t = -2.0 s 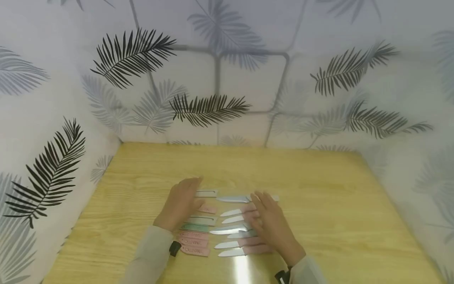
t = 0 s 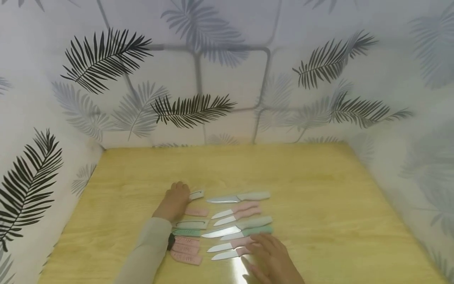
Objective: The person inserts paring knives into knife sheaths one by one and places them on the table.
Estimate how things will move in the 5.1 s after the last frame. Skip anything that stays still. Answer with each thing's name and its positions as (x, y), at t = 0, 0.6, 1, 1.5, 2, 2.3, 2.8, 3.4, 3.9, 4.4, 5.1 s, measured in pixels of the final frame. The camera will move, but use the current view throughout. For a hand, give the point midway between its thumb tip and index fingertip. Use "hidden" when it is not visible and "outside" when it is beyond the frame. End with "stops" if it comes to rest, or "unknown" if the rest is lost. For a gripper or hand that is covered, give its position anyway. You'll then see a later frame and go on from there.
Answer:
pale green knife sheath: (194, 196) (196, 185) (196, 187) (195, 193) stops
paring knife with pale green handle: (239, 197) (239, 197) (239, 197) (239, 197) (238, 197) (239, 197) (239, 195) (239, 196) (244, 193) (248, 194) (247, 196)
left hand: (193, 193) (195, 183) (193, 185) (193, 189) (192, 191) (191, 190) (190, 192) (191, 191) stops
right hand: (246, 245) (251, 231) (252, 204) (248, 190) (245, 189) (245, 191) (243, 194) (241, 198) (251, 194) stops

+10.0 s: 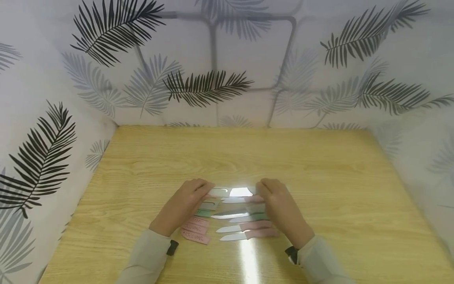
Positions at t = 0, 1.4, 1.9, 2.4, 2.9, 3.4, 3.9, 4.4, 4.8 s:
pale green knife sheath: (216, 192) (223, 195) (224, 197) (240, 182) (305, 199) (309, 208) stops
paring knife with pale green handle: (251, 191) (245, 195) (246, 197) (264, 193) (324, 220) (327, 230) stops
left hand: (214, 188) (219, 190) (221, 192) (211, 179) (205, 180) (205, 182) (206, 182) stops
right hand: (264, 189) (255, 192) (252, 198) (272, 196) (322, 226) (325, 232) (326, 233) (326, 229) (319, 219)

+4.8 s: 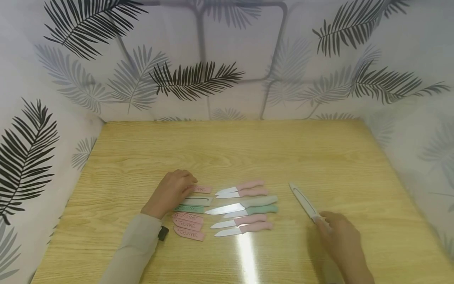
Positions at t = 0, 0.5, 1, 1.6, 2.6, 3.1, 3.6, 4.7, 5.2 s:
pink knife sheath: (200, 189) (201, 189) (201, 189) (203, 186) (204, 177) (205, 179) (204, 178) (205, 178) (207, 180)
right hand: (312, 211) (299, 213) (298, 214) (294, 206) (249, 182) (245, 182) (243, 182) (250, 189) (255, 192)

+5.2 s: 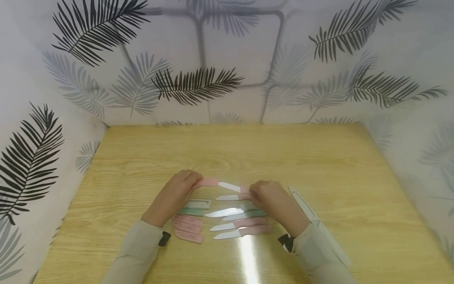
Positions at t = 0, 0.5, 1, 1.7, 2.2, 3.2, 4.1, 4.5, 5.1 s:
pink knife sheath: (207, 182) (207, 184) (219, 190) (218, 191) (218, 190) (246, 184) (320, 200) stops
paring knife with pink handle: (241, 189) (241, 190) (233, 193) (232, 193) (232, 192) (263, 193) (333, 214) (329, 215) (328, 217)
left hand: (205, 179) (205, 180) (215, 185) (214, 186) (214, 185) (193, 193) (193, 196) stops
right hand: (254, 194) (255, 194) (245, 196) (245, 195) (243, 194) (271, 194) (332, 219) (329, 221) (326, 220)

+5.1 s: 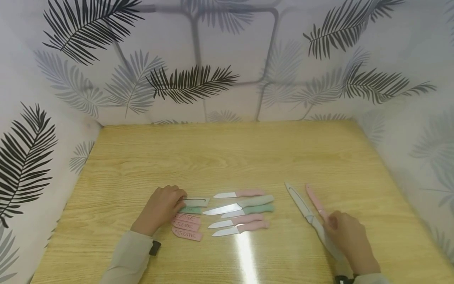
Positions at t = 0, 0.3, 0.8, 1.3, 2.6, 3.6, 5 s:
pale green knife sheath: (194, 202) (194, 202) (194, 202) (194, 202) (196, 198) (196, 196) (186, 190)
right hand: (321, 215) (319, 217) (318, 218) (318, 213) (300, 216) (295, 218) (255, 198)

